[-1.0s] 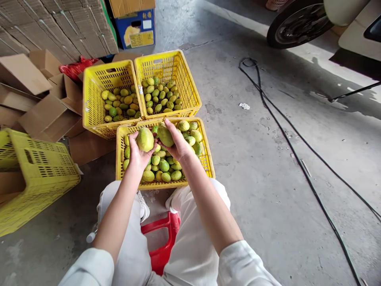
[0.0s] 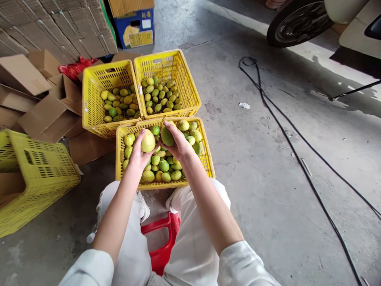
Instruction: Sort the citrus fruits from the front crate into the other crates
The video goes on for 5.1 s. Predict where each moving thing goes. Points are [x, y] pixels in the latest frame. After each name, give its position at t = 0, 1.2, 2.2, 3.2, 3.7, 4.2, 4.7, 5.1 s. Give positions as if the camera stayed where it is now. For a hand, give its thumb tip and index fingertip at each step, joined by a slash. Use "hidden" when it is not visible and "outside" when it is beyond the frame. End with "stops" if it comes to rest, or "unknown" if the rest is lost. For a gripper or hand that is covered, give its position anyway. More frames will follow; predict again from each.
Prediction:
yellow-green lemon: [148, 141] [148, 143] [146, 141] [145, 139] [146, 142] [146, 141] [144, 136] [137, 135]
left hand: [145, 126]/[143, 131] [145, 126]/[146, 132] [139, 131]/[146, 130] [135, 128]/[147, 128] [139, 127]/[146, 131] [140, 128]/[145, 131] [136, 129]/[140, 128] [128, 121]/[135, 126]
right hand: [160, 119]/[165, 125] [163, 123]/[164, 126] [166, 123]/[164, 125] [170, 123]/[166, 125] [167, 121]/[165, 125] [171, 115]/[163, 128] [166, 118]/[167, 122] [170, 123]/[169, 124]

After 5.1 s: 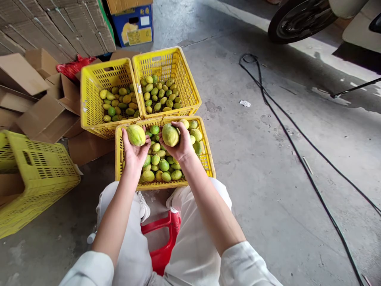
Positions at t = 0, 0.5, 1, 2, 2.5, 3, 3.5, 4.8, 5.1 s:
yellow-green lemon: [136, 135] [144, 138] [144, 137] [125, 145] hidden hidden hidden hidden hidden
large scarred yellow lemon: hidden hidden hidden hidden hidden hidden hidden [145, 144] [130, 147]
left hand: [127, 121]/[134, 126] [135, 128]/[142, 128] [138, 127]/[141, 128] [117, 140]/[120, 136] [128, 132]/[128, 128] unknown
right hand: [169, 122]/[169, 124] [169, 118]/[166, 125] [171, 123]/[171, 125] [187, 112]/[172, 102] [186, 127]/[184, 123] [201, 117]/[191, 105] [207, 129]/[213, 125] [226, 133]/[230, 132] [194, 166]/[192, 164]

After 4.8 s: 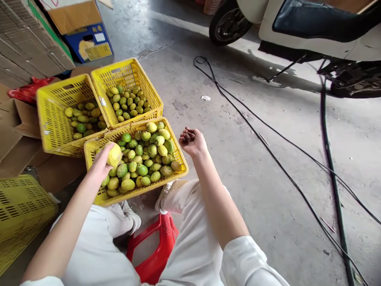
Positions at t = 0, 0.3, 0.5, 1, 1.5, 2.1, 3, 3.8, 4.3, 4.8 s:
large scarred yellow lemon: [114, 155] [97, 162] [98, 163] [99, 160] [101, 154] [102, 151] [104, 154] [105, 153] [105, 150] [107, 154]
dark green lemon with a brown patch: hidden hidden hidden [165, 158] [142, 142] [130, 142] [134, 143] [131, 142] stops
left hand: [115, 144]/[115, 146] [94, 151]/[101, 153] [93, 152]/[99, 153] [93, 151]/[100, 151] [93, 144]/[97, 143] [98, 142]/[97, 141] [97, 141]/[100, 143] [96, 140]/[100, 141] [91, 144]/[102, 141] [102, 142]/[105, 144]
right hand: [184, 130]/[186, 128] [169, 165]/[167, 163] [172, 167]/[171, 163] [166, 168]/[162, 157] [136, 127]/[135, 132] [123, 130]/[127, 134] [125, 123]/[129, 138] [123, 127]/[125, 137] [129, 131]/[123, 133] [118, 125]/[124, 138]

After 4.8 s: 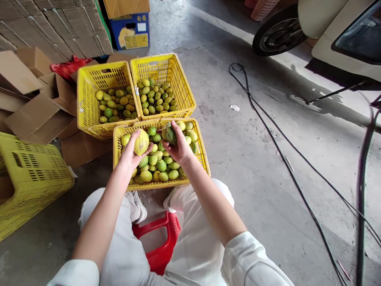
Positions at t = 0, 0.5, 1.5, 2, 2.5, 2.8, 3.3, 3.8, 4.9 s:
left hand: [139, 129]/[140, 131] [131, 132]/[138, 131] [127, 130]/[137, 128] [135, 126]/[138, 129] [134, 127]/[136, 129] [128, 127]/[132, 129] [133, 127]/[140, 130] stops
right hand: [165, 115]/[164, 129] [169, 112]/[166, 128] [170, 113]/[165, 128] [166, 116]/[164, 128] [161, 119]/[163, 130] [158, 123]/[162, 129] [162, 117]/[163, 129] [159, 125]/[162, 129] [166, 121]/[165, 127]

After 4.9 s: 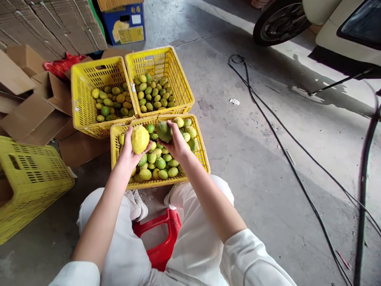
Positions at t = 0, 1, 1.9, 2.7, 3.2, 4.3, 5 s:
large scarred yellow lemon: [140, 140] [139, 140] [142, 140] [143, 141] [139, 141] [141, 144] [134, 148]
left hand: [131, 126]/[138, 128] [130, 125]/[140, 129] [133, 124]/[141, 127] [138, 128]/[143, 130] [132, 131]/[142, 128] [134, 128]/[144, 131] [127, 129]/[133, 132]
right hand: [163, 119]/[162, 124] [157, 121]/[163, 124] [155, 123]/[163, 125] [156, 121]/[162, 125] [161, 112]/[162, 123] [156, 118]/[162, 128] [162, 117]/[166, 126]

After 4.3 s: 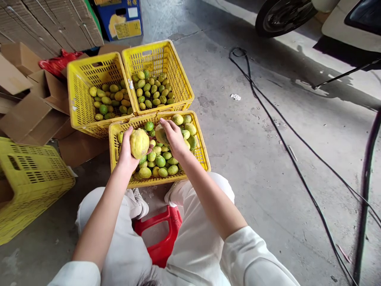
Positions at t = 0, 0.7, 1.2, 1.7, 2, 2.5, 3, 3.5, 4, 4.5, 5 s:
large scarred yellow lemon: [139, 143] [132, 146] [130, 142] [129, 142] [132, 140] [133, 138] [134, 140] [131, 137] [132, 137] [137, 138] [137, 137]
dark green lemon with a brown patch: [162, 133] [168, 134] [169, 133] [168, 132] stops
left hand: [131, 126]/[142, 130] [125, 128]/[130, 130] [129, 130]/[126, 132] [125, 125]/[127, 129] [131, 128]/[129, 129] [130, 128]/[128, 128] [130, 127]/[130, 129] [123, 126]/[126, 126] [130, 126]/[131, 127] [131, 126]/[136, 128] [130, 126]/[135, 126]
right hand: [154, 116]/[160, 126] [159, 115]/[164, 123] [162, 117]/[166, 124] [160, 117]/[166, 122] [166, 119]/[164, 124] [158, 115]/[165, 120] [165, 112]/[165, 120] [161, 109]/[163, 121] [158, 112]/[163, 119] [161, 108]/[164, 121] [162, 109]/[164, 121]

